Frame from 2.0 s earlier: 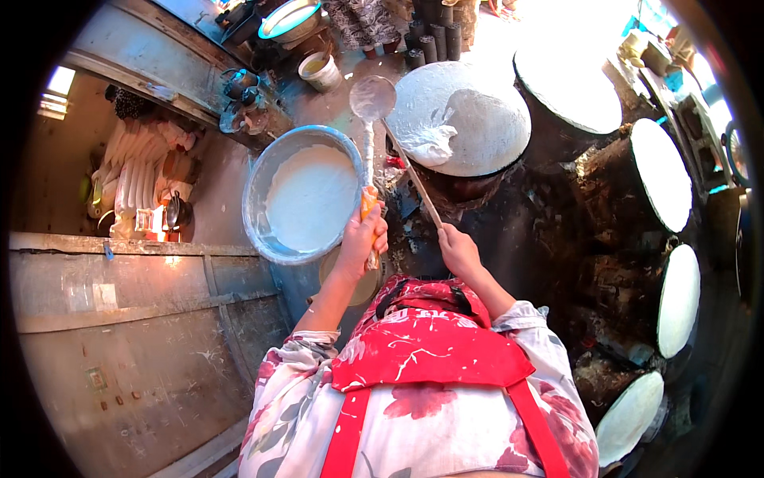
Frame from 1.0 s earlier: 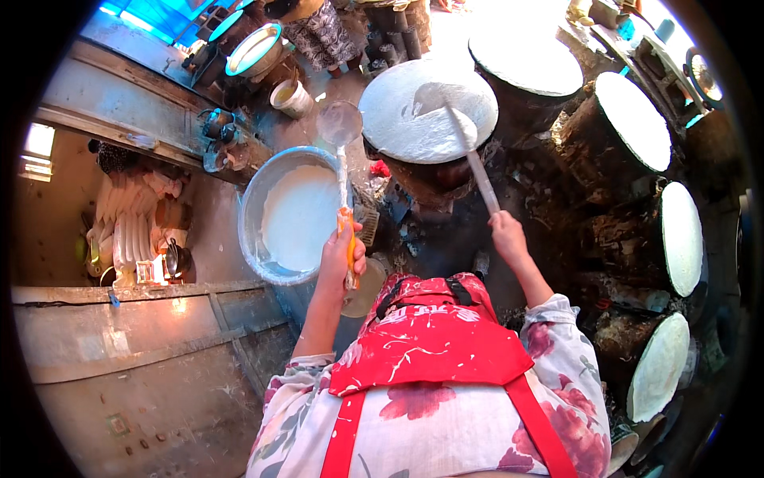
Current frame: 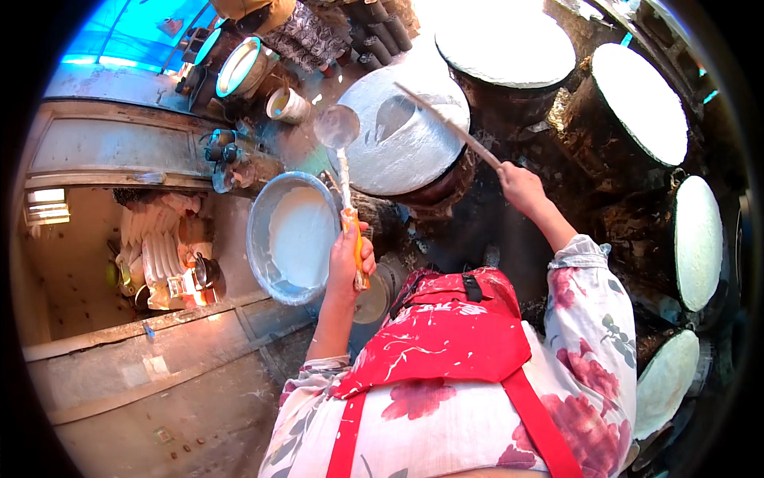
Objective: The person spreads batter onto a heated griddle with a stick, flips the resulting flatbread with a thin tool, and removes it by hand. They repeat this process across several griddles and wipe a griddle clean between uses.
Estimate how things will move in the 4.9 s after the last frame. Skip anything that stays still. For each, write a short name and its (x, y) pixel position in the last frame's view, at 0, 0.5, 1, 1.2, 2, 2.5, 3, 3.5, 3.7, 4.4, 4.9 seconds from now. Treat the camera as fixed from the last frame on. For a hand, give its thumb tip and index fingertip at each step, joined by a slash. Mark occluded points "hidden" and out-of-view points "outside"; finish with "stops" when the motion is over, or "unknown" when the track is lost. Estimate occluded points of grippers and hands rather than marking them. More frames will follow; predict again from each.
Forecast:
metal ladle with orange handle: (345, 189) (345, 199) (351, 187) (359, 164) (350, 182) (345, 199) (336, 201) (330, 201) (328, 203) (291, 228) (262, 265)
long flat wooden spreading stick: (451, 127) (436, 88) (478, 110) (424, 123) (438, 101) (401, 146) (473, 121) (439, 133) (382, 179) (314, 189) (383, 211)
left hand: (349, 228)/(364, 229) (352, 239)/(367, 238) (356, 227)/(374, 225) (362, 210)/(381, 210) (351, 220)/(368, 221) (352, 232)/(363, 232) (348, 234)/(351, 232) (338, 231)/(343, 231) (335, 231)/(342, 231) (298, 251)/(312, 247) (264, 287)/(273, 279)
right hand: (501, 176)/(507, 179) (488, 113)/(496, 116) (501, 156)/(503, 155) (480, 170)/(479, 168) (483, 151)/(484, 150) (455, 158)/(454, 157) (497, 172)/(498, 170) (459, 194)/(462, 194) (422, 220)/(426, 220) (379, 242)/(383, 238) (435, 228)/(441, 225)

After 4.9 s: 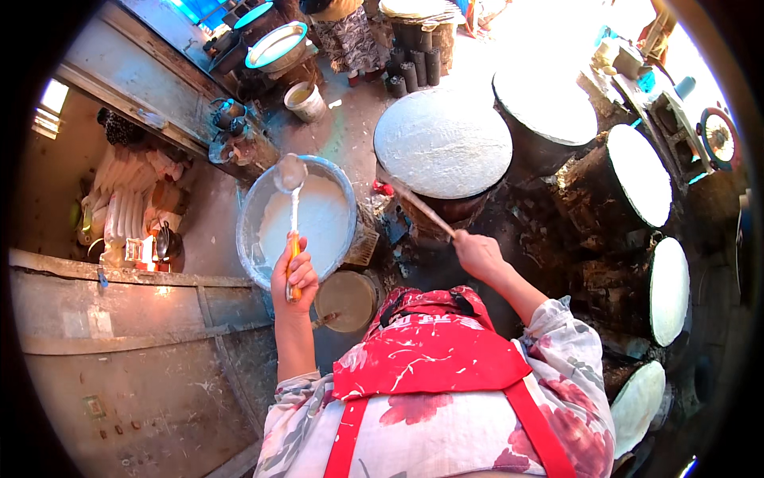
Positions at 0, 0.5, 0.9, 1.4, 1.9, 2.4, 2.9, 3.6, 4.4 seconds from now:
metal ladle with orange handle: (295, 220) (292, 237) (429, 191) (603, 277) (652, 309) (656, 335) (658, 325) (664, 281) (635, 250)
long flat wooden spreading stick: (423, 208) (455, 211) (479, 244) (617, 472) (618, 472) hidden (585, 432) (688, 355) (633, 303)
thin round flatbread with a browned spot: (637, 407) (637, 407) (637, 407) (637, 407) (632, 413) outside outside (602, 472) (602, 472)
left hand: (288, 246)/(303, 239) (288, 266)/(301, 262) (394, 221)/(419, 226) (584, 275)/(586, 286) (642, 305)/(637, 312) (648, 319)/(643, 327) (651, 312)/(645, 320) (652, 282)/(649, 288) (625, 261)/(622, 266)
right hand: (469, 235)/(473, 235) (465, 257)/(469, 258) (487, 292)/(489, 292) (597, 449)/(594, 447) (602, 451)/(596, 452) outside (532, 461)/(534, 465) (651, 368)/(647, 367) (616, 345)/(611, 354)

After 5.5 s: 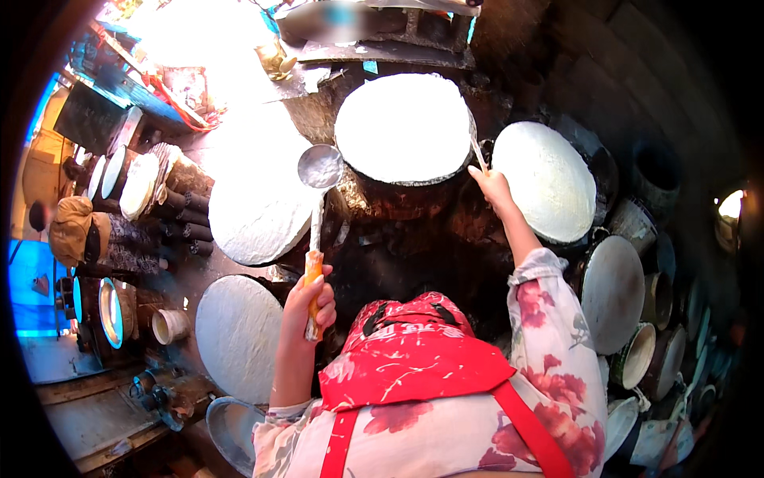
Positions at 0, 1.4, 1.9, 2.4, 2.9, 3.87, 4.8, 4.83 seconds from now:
metal ladle with orange handle: (315, 237) (415, 240) (487, 292) (471, 307) (337, 356) (293, 472) (282, 441) (282, 441)
long flat wooden spreading stick: (476, 143) (677, 427) (598, 381) (607, 371) (428, 322) (334, 399) stops
thin round pale flatbread: (403, 128) (623, 412) (573, 453) (582, 439) (582, 439) hidden hidden hidden
left hand: (318, 279)/(328, 268) (385, 272)/(400, 274) (455, 310)/(464, 316) (449, 340)/(461, 342) (350, 414)/(357, 398) (310, 477)/(315, 474) outside outside
right hand: (473, 170)/(483, 186) (655, 435)/(656, 431) (577, 432)/(578, 430) (567, 405)/(564, 409) (466, 361)/(475, 361) (378, 392)/(389, 382) stops

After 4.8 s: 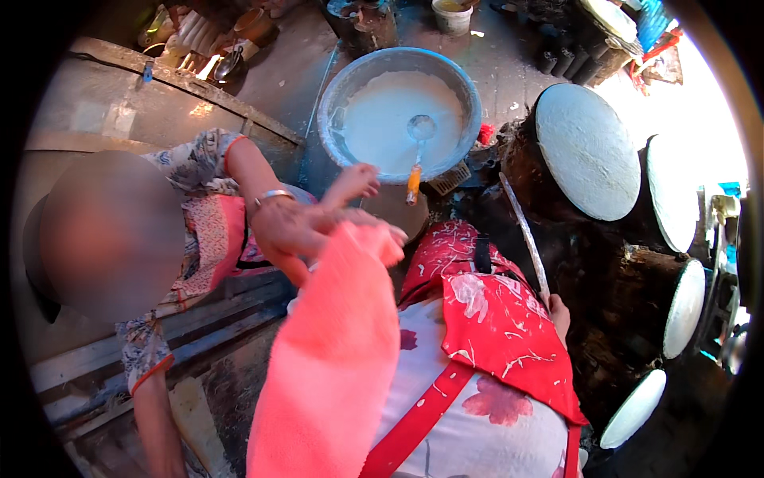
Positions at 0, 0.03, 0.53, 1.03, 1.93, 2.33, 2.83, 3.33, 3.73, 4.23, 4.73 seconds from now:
long flat wooden spreading stick: (528, 237) (527, 235) (533, 232) (539, 230) (550, 224) (555, 234) (560, 231) (558, 216) (572, 221) (528, 235) (499, 216)
pink towel: (328, 364) (328, 364) (340, 454) (369, 450) hidden (498, 469) (442, 337) (387, 346) (364, 355) (358, 385) (358, 385)
left hand: (379, 167)/(380, 170) (366, 157)/(371, 157) (316, 441)/(430, 452) (455, 432)/(493, 416) (606, 445)/(639, 430) (597, 452)/(630, 441) outside/(644, 468) outside outside (408, 204)/(391, 195) (417, 170)/(424, 180)
right hand: (544, 295)/(548, 308) (545, 293)/(550, 307) (550, 289)/(557, 302) (552, 288)/(557, 301) (564, 289)/(567, 296) (563, 291)/(563, 299) (563, 290)/(561, 296) (563, 279)/(562, 287) (565, 280)/(563, 286) (546, 296)/(548, 303) (524, 273)/(530, 285)

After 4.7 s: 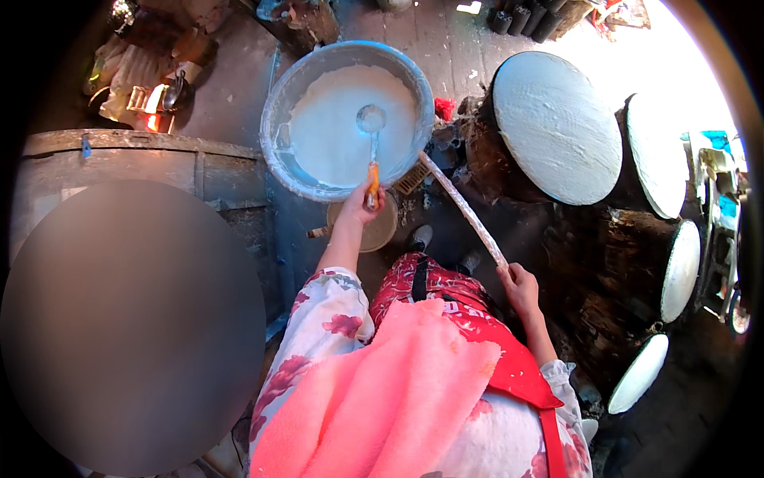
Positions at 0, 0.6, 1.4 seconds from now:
metal ladle with orange handle: (374, 152) (364, 119) (367, 147)
long flat wooden spreading stick: (467, 212) (452, 193) (467, 160)
left hand: (372, 175)/(382, 184) (355, 155)/(343, 153) (340, 213)/(366, 226)
right hand: (501, 270)/(510, 279) (484, 253)/(491, 260) (486, 214)/(478, 224)

